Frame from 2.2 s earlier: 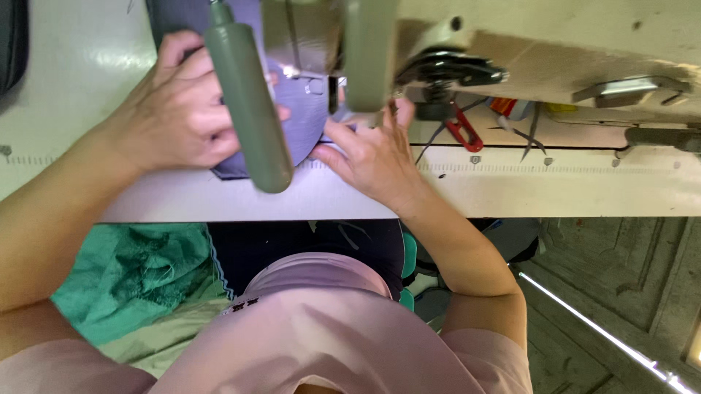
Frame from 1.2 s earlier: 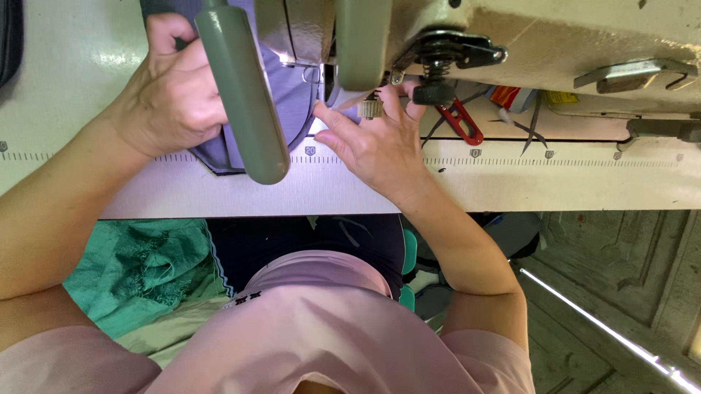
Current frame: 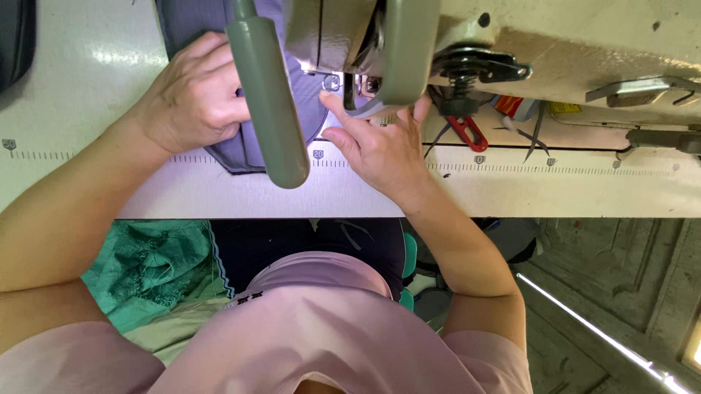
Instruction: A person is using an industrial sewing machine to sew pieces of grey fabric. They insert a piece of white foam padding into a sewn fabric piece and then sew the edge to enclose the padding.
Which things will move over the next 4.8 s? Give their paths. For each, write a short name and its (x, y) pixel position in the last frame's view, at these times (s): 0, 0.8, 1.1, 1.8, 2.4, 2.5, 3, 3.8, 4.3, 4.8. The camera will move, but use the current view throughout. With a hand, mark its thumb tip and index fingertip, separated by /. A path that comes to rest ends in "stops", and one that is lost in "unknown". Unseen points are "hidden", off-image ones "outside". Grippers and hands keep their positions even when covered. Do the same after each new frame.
grey sewn fabric piece: (294, 88) outside outside (168, 133) stops
white foam padding: hidden hidden hidden hidden (231, 199) (232, 198) (238, 199) (232, 200) (108, 134) (103, 134)
red-handled thread snips: (467, 130) (467, 130) (456, 131) (424, 132) (324, 181) (328, 174) (330, 164) hidden hidden (299, 164)
left hand: (247, 88)/(256, 110) outside unknown
right hand: (327, 135)/(327, 102) (335, 133)/(317, 103) (346, 141)/(329, 116) (429, 127)/(426, 119) (327, 182)/(316, 171) (332, 178)/(317, 147) (330, 167)/(337, 183) (335, 143)/(336, 161) (296, 171)/(285, 166) (301, 178)/(292, 146)

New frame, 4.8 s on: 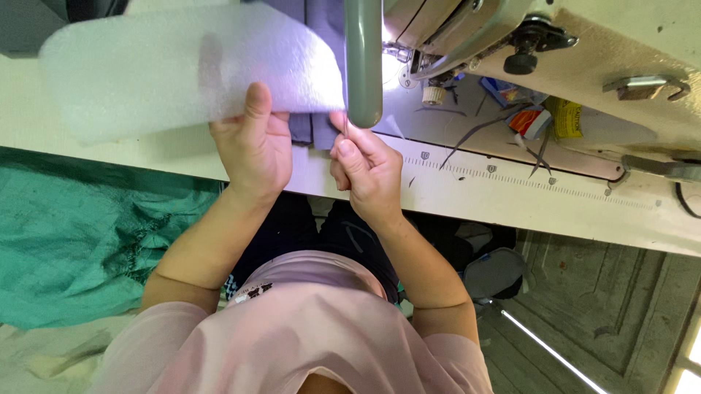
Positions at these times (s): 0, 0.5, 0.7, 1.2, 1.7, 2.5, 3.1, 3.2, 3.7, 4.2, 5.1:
grey sewn fabric piece: (320, 20) (320, 20) (320, 20) (320, 20) (320, 20) (320, 20) (308, 55) (305, 48) (310, 36) (297, 51) (286, 53)
white foam padding: (192, 71) (196, 91) (189, 95) (187, 101) (190, 122) (188, 153) (416, 196) (413, 211) (371, 177) (344, 162) (315, 169)
red-handled thread snips: (346, 131) (341, 129) (338, 130) (338, 124) (343, 131) (430, 122) (468, 131) stops
left hand: (260, 86)/(234, 60) (264, 104)/(231, 69) (261, 102)/(228, 73) (261, 103)/(226, 76) (270, 117)/(231, 94) (287, 157)/(267, 137) (356, 154)/(353, 123) (335, 108)/(333, 107) (348, 132)/(332, 120) (298, 127)/(285, 135) (302, 129)/(286, 139)
right hand: (343, 147)/(338, 119) (338, 146)/(332, 121) (336, 148)/(330, 123) (336, 141)/(328, 121) (342, 142)/(330, 150) (414, 122)/(418, 112) (430, 187)/(421, 179) (422, 187)/(411, 179) (355, 120)/(356, 131) (349, 116)/(345, 119) (334, 164)/(320, 141)

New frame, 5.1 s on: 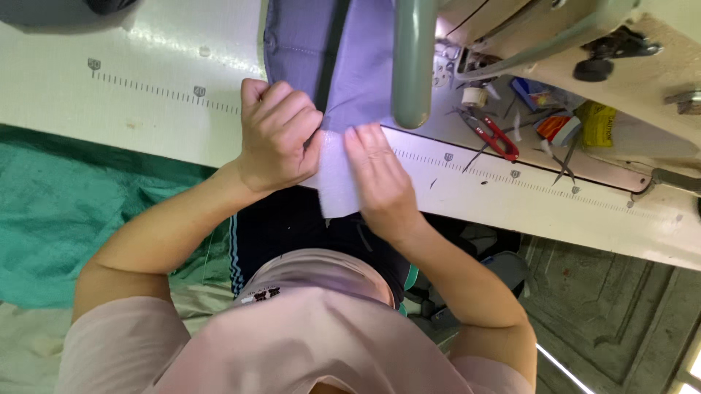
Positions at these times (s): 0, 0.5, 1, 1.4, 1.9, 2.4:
white foam padding: (337, 170) (348, 149) (353, 141) hidden hidden hidden
right hand: (357, 166)/(345, 142) (377, 125)/(376, 130) (364, 124)/(360, 114) (354, 115)/(362, 125) (361, 119)/(360, 127) (354, 123)/(380, 133)

